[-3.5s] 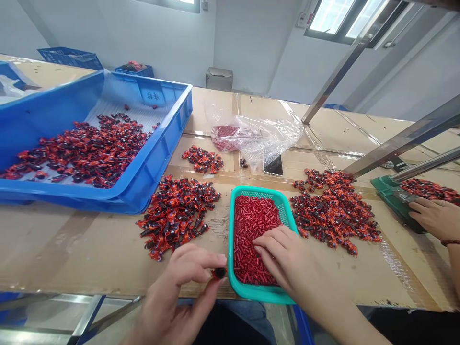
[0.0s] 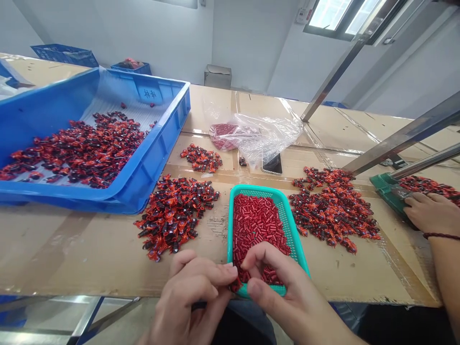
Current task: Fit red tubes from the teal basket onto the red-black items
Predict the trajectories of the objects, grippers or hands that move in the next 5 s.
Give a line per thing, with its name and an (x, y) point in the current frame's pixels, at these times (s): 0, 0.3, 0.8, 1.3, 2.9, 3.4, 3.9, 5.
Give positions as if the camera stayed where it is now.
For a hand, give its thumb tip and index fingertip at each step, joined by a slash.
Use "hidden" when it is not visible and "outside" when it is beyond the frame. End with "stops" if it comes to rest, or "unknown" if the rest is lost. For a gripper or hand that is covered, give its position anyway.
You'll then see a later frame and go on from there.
red-black plastic item: (234, 285) (245, 308) (303, 213) hidden hidden hidden hidden hidden
red-black plastic item: hidden hidden hidden hidden (238, 285) (252, 297) hidden hidden
left hand: (220, 275)/(218, 301) (231, 295)/(228, 332) (196, 235)/(208, 233) (208, 245)/(214, 248) (220, 289)/(229, 312) (241, 289)/(238, 315) (201, 211)/(209, 215) (224, 268)/(220, 258)
right hand: (237, 282)/(239, 278) (237, 331)/(234, 332) (298, 219)/(300, 211) (259, 246)/(251, 239) (235, 287)/(243, 288) (249, 311)/(240, 310) (312, 203)/(319, 201) (262, 234)/(263, 240)

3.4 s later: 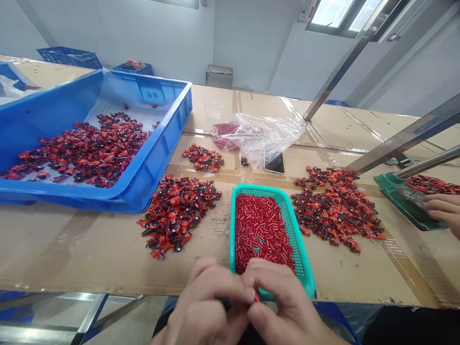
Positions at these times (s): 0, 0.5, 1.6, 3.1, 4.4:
red-black plastic item: hidden hidden (212, 261) (245, 322) hidden
left hand: (243, 288)/(241, 313) (203, 210)/(211, 215) (227, 267)/(223, 258) (233, 305)/(246, 321) (207, 247)/(211, 250)
right hand: (252, 309)/(243, 309) (314, 203)/(322, 201) (265, 234)/(266, 240) outside/(242, 341) (270, 234)/(266, 241)

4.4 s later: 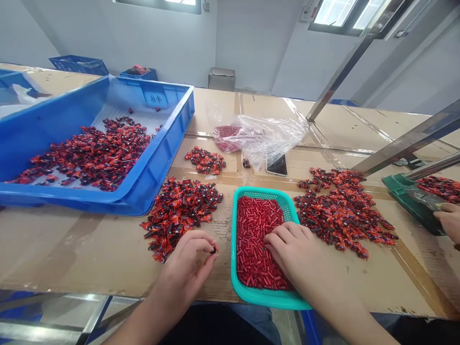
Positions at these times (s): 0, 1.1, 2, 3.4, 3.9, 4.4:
red-black plastic item: (213, 249) (232, 279) (259, 298) hidden hidden hidden
red-black plastic item: hidden hidden hidden (230, 267) (245, 292) (266, 302)
left hand: (208, 251)/(212, 254) (221, 278)/(217, 303) (235, 315)/(253, 316) (224, 268)/(223, 278) (227, 291)/(237, 316) unknown
right hand: (272, 238)/(268, 245) (245, 289)/(245, 295) (253, 311)/(241, 301) (261, 256)/(255, 261) (239, 299)/(244, 283) (268, 308)/(246, 290)

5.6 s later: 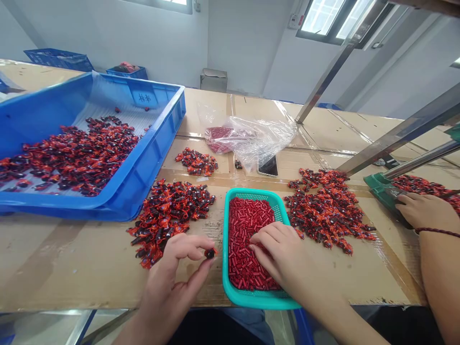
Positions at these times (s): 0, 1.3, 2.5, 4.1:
right hand: (257, 242)/(254, 248) (248, 312)/(237, 300) (254, 250)/(245, 248) (307, 213)/(315, 210)

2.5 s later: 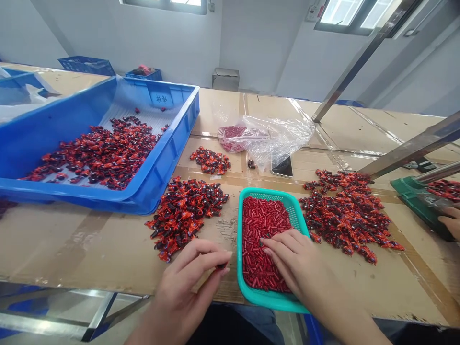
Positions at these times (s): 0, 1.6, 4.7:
left hand: (218, 265)/(232, 257) (192, 225)/(197, 229) (258, 312)/outside
right hand: (268, 250)/(259, 247) (325, 216)/(334, 213) outside/(250, 329)

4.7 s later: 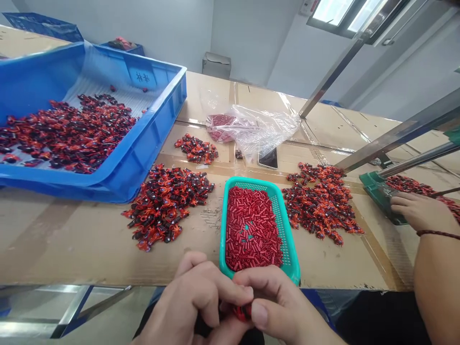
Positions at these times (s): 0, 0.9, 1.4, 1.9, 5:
red-black plastic item: (242, 311) (235, 304) (241, 302) (236, 284) hidden
pile of red-black items: (321, 199) (321, 199) (321, 199) (321, 199) (342, 196)
left hand: (236, 292)/(223, 327) (230, 285)/(222, 329) unknown
right hand: (252, 324)/(229, 309) (240, 304)/(222, 302) (236, 302)/(228, 289) (244, 283)/(236, 290) (279, 183)/(281, 172)

